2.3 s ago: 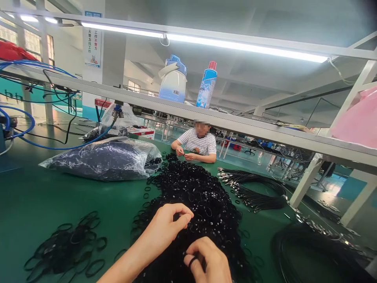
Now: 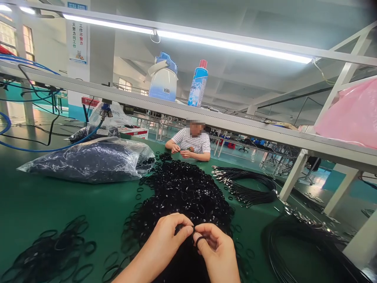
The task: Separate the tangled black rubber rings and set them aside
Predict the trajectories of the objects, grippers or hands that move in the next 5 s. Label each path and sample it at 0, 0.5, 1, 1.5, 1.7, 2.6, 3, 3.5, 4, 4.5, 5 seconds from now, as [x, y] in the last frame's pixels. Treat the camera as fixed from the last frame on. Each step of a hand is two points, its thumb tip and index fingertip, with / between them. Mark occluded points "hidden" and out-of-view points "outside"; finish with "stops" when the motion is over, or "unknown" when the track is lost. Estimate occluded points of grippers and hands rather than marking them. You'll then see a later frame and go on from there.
small tangle of black rubber rings: hidden hidden hidden hidden hidden hidden [181, 235] [190, 226] [193, 223] [194, 232] [191, 223]
left hand: [191, 226]/[195, 234] [192, 230]/[195, 238] [192, 231]/[196, 240] [192, 230]/[195, 237] [189, 228]/[194, 239] [195, 222]/[182, 231] [184, 208]/[193, 220] [198, 225]/[196, 226] [197, 220]/[190, 232] [197, 227]/[194, 231] [195, 216]/[190, 229]
right hand: [195, 234]/[194, 232] [196, 236]/[197, 232] [197, 239]/[198, 234] [201, 237]/[203, 236] [202, 240]/[201, 240] [213, 232]/[208, 237] [205, 230]/[198, 230] [201, 236]/[196, 227] [204, 234]/[200, 222] [203, 234]/[199, 224] [204, 231]/[200, 225]

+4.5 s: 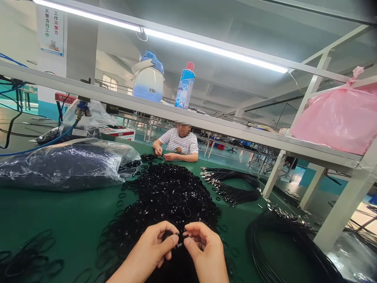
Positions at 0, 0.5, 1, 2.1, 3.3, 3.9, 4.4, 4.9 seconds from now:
small tangle of black rubber rings: [178, 238] [175, 229] [171, 234] [163, 235] [169, 234] [171, 242] [172, 245] [173, 243]
left hand: [181, 232]/[178, 237] [179, 221]/[173, 236] [178, 223]/[177, 234] [172, 216]/[174, 226] [175, 227]/[177, 226] [173, 250]/[178, 217] [178, 242]/[178, 213] [174, 244]/[183, 234]
right hand: [187, 239]/[183, 229] [189, 236]/[185, 230] [187, 233]/[183, 231] [196, 235]/[185, 232] [187, 235]/[184, 229] [188, 236]/[179, 237] [182, 243]/[173, 236] [179, 245]/[173, 237]

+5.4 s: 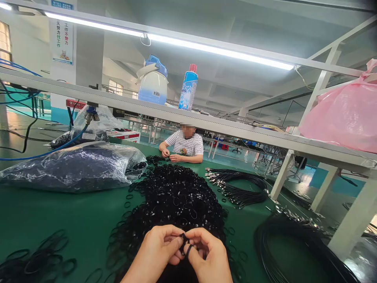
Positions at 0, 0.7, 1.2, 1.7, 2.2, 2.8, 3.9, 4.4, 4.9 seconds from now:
left hand: [183, 240]/[187, 238] [187, 230]/[183, 239] [186, 236]/[182, 246] [185, 241]/[186, 246] [188, 241]/[188, 249] [179, 240]/[184, 251] [164, 219]/[170, 219] [166, 218]/[171, 219] [186, 243]/[194, 234]
right hand: [188, 245]/[183, 241] [199, 252]/[184, 252] [186, 245]/[183, 251] [191, 238]/[189, 244] [191, 240]/[187, 245] [190, 243]/[187, 251] [208, 234]/[200, 233] [203, 246]/[199, 252] [193, 239]/[192, 242]

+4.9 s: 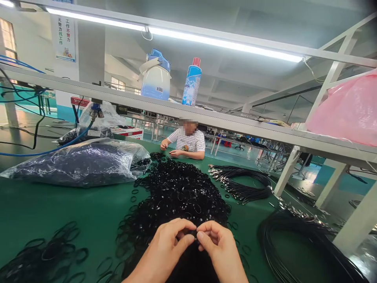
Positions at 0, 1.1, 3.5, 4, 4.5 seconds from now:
left hand: [191, 235]/[198, 227] [176, 227]/[190, 218] [55, 264]/[60, 276] outside [161, 229]/[162, 231]
right hand: [198, 232]/[196, 235] [217, 222]/[214, 224] unknown

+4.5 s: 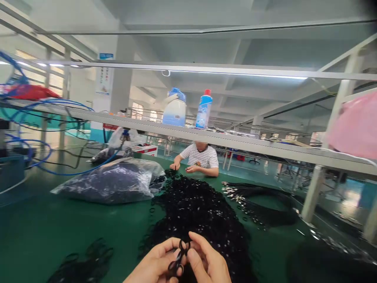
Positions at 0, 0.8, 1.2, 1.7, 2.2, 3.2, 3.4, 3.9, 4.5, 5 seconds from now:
small tangle of black rubber rings: [178, 258] [216, 253] [205, 256] [205, 257] [207, 254] [208, 263] [213, 255] [216, 253] [214, 251] [211, 243]
left hand: [185, 248]/[185, 250] [224, 250]/[217, 259] [217, 238]/[210, 250] [215, 240]/[211, 253] [216, 241]/[211, 252] [211, 234]/[220, 256] [219, 249]/[216, 255] [219, 254]/[217, 254] [223, 260]/[217, 243] [207, 234]/[209, 233]
right hand: [196, 248]/[194, 235] [222, 247]/[221, 255] [241, 237]/[240, 247] [216, 251]/[216, 261] [220, 247]/[221, 258] [218, 261]/[214, 264] [222, 252]/[219, 259] [224, 251]/[221, 248] [224, 256]/[217, 251] [231, 247]/[219, 244]

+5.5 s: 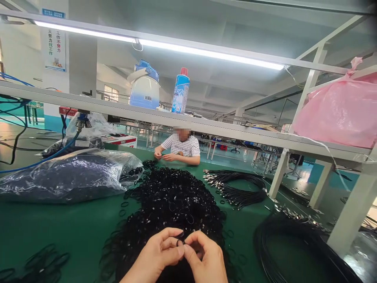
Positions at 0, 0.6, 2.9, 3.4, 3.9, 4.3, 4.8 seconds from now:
small tangle of black rubber rings: [180, 241] [184, 232] hidden hidden hidden hidden hidden
small tangle of black rubber rings: hidden hidden [59, 271] [54, 242] [162, 245] [176, 240] [176, 240]
left hand: [186, 245]/[183, 232] [178, 245]/[185, 224] [70, 274]/[75, 264] [60, 238]/[67, 230] [163, 229]/[172, 229] [178, 227]/[186, 228] [173, 233]/[179, 227]
right hand: [186, 243]/[184, 248] [196, 238]/[190, 236] unknown

